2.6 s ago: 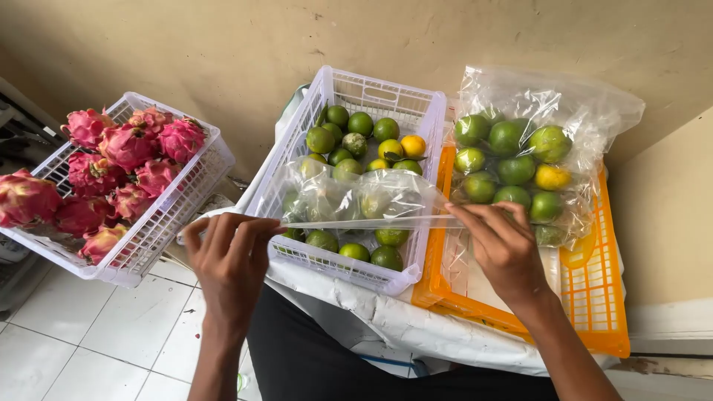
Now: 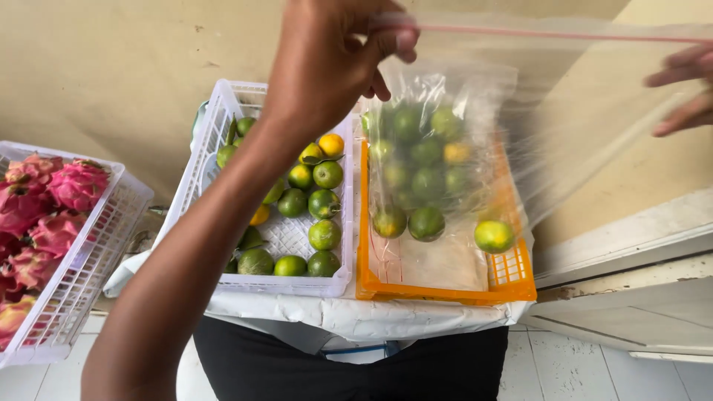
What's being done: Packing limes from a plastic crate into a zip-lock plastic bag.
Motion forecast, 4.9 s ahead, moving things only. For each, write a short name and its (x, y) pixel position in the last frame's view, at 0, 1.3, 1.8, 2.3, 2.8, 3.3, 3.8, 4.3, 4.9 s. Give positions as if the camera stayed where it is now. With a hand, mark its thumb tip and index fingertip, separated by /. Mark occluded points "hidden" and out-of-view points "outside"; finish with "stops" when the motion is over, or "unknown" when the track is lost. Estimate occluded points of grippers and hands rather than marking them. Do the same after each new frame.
clear zip-lock bag with three limes: (490, 139) (439, 149) (439, 149) (438, 143) (436, 144) (430, 147) (430, 147) (449, 154) (452, 154)
left hand: (412, 34)/(411, 41) (417, 94)/(412, 66) (416, 72)/(396, 78) (413, 54)/(404, 56) (381, 53)/(362, 75) (297, 128)/(292, 106) (311, 129)/(310, 126) (502, 82)/(475, 71) (503, 69)/(458, 62)
right hand: (704, 76)/(679, 56) (474, 85)/(470, 66) (474, 83)/(469, 73) (483, 55)/(479, 61) (502, 61)/(464, 94) (511, 87)/(511, 83) (416, 263)/(419, 260) (409, 257)/(417, 258) (407, 260)/(424, 262)

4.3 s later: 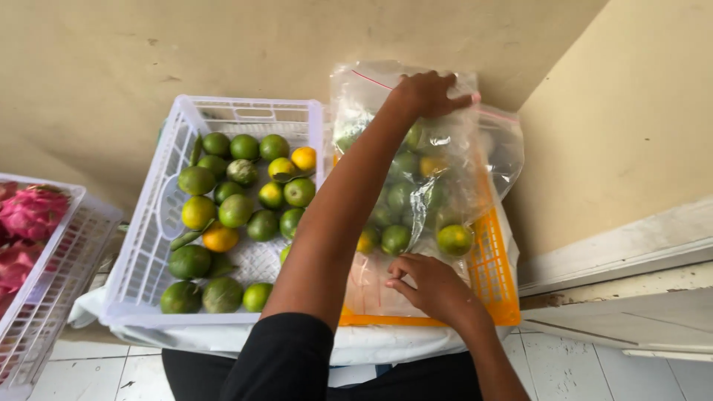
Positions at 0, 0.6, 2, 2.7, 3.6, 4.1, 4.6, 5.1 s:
clear zip-lock bag with three limes: (429, 167) (433, 168) (421, 159) (455, 77) (416, 42) (422, 43) (414, 60) (411, 91)
left hand: (480, 92)/(453, 79) (481, 78)/(435, 70) (336, 36)/(333, 70) outside outside (389, 75)/(381, 31) (365, 32)/(361, 10) (357, 59)/(342, 87)
right hand: (388, 282)/(397, 282) (387, 284)/(405, 287) (507, 50)/(498, 79) outside unknown

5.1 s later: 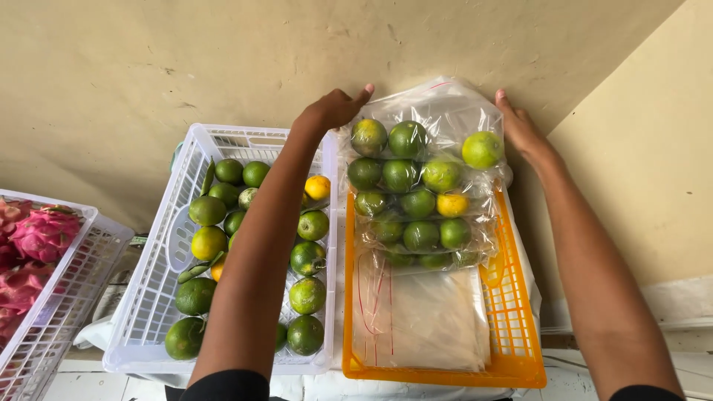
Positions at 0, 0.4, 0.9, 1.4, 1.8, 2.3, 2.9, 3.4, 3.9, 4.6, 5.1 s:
clear zip-lock bag with three limes: (429, 125) (429, 129) (440, 113) (437, 105) (436, 116) (430, 132) stops
empty clear zip-lock bag: (420, 315) (420, 315) (420, 315) (420, 315) (420, 315) (420, 315) (420, 315) (415, 324) (417, 323) (438, 319) (589, 336)
left hand: (374, 91)/(357, 116) (358, 78)/(351, 92) (376, 87)/(374, 73) (375, 20)/(364, 42) (380, 99)/(387, 64) (347, 96)/(344, 98) (390, 186)/(391, 181) (412, 321)/(416, 290) (427, 273)/(428, 274) (423, 329)/(432, 275) (430, 342)/(437, 287)
right hand: (499, 90)/(483, 114) (501, 82)/(509, 103) (554, 42)/(558, 68) (541, 70)/(535, 54) (527, 90)/(527, 84) (495, 100)/(509, 112) (432, 342)/(436, 317) (443, 305)/(448, 306) (465, 297)/(459, 302) (535, 312)/(519, 307) outside

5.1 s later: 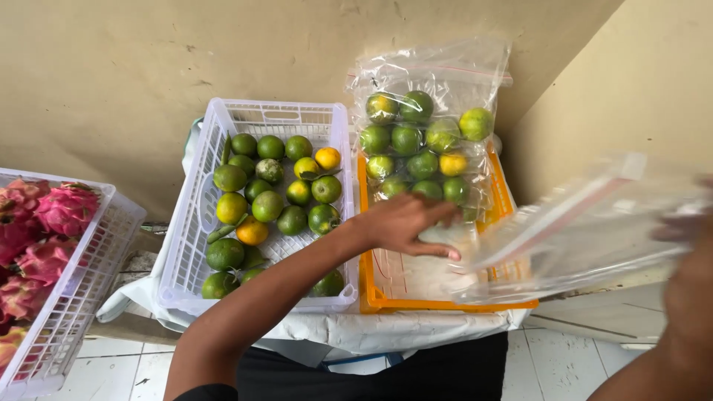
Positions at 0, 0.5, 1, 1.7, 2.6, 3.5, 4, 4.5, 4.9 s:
empty clear zip-lock bag: (579, 239) (456, 245) (427, 227) (350, 231) (188, 7) (257, 213) (276, 211) (289, 208) (308, 202)
left hand: (451, 261)/(453, 223) (416, 201)/(434, 194) (336, 182)/(335, 183) (172, 160)/(179, 167) outside (293, 320)/(274, 316) (259, 292)/(250, 282) (225, 227)/(213, 203) (310, 224)/(306, 208)
right hand: (699, 197)/(677, 187) (486, 225)/(506, 194) (513, 242)/(506, 226) (461, 102)/(462, 120) unknown

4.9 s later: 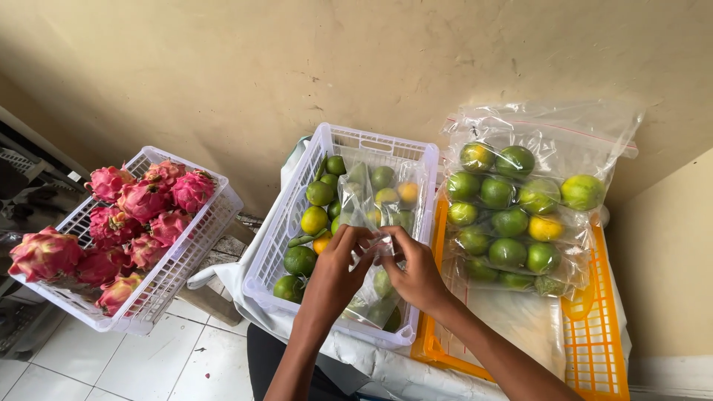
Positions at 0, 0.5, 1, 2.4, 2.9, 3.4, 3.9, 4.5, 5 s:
empty clear zip-lock bag: (377, 234) (378, 219) (325, 107) (386, 186) (388, 191) (391, 197) (386, 193) (395, 212) (384, 208)
left hand: (374, 255)/(374, 240) (357, 232)/(350, 229) (367, 243)/(348, 224) (393, 221)/(389, 197) (356, 207)/(363, 180) (383, 226)/(380, 201) (366, 207)/(368, 190) (372, 219)/(378, 190) (358, 209)/(368, 182)
right hand: (382, 252)/(378, 237) (382, 227)/(389, 221) (432, 230)/(408, 216) (404, 207)/(396, 179) (400, 189)/(410, 197) (395, 205)/(409, 202) (403, 200)/(413, 191) (413, 185)/(412, 196) (377, 209)/(392, 182)

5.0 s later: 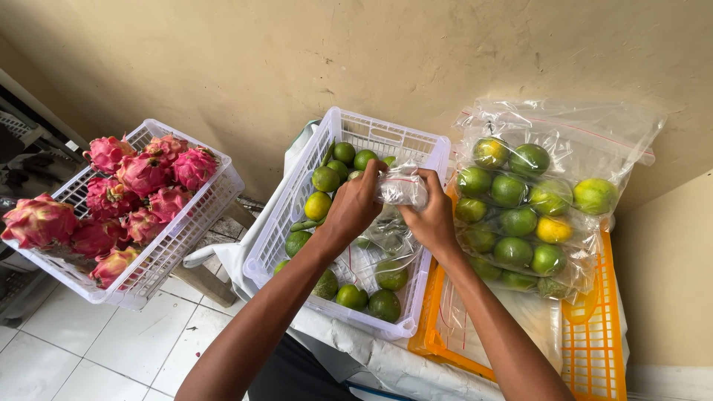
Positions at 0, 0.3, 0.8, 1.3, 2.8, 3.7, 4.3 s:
empty clear zip-lock bag: (398, 200) (402, 199) (398, 190) (398, 192) (399, 203) (389, 209) (385, 210)
left hand: (371, 201)/(383, 173) (383, 200)/(387, 168) (363, 196)/(364, 177) (363, 194)/(365, 174) (379, 223)/(376, 188) (384, 202)/(370, 171) (352, 215)/(351, 188)
right hand: (391, 201)/(408, 175) (415, 198)/(420, 187) (401, 195)/(436, 161) (414, 192)/(423, 186) (411, 205)/(421, 180) (424, 202)/(425, 173) (409, 202)/(424, 187)

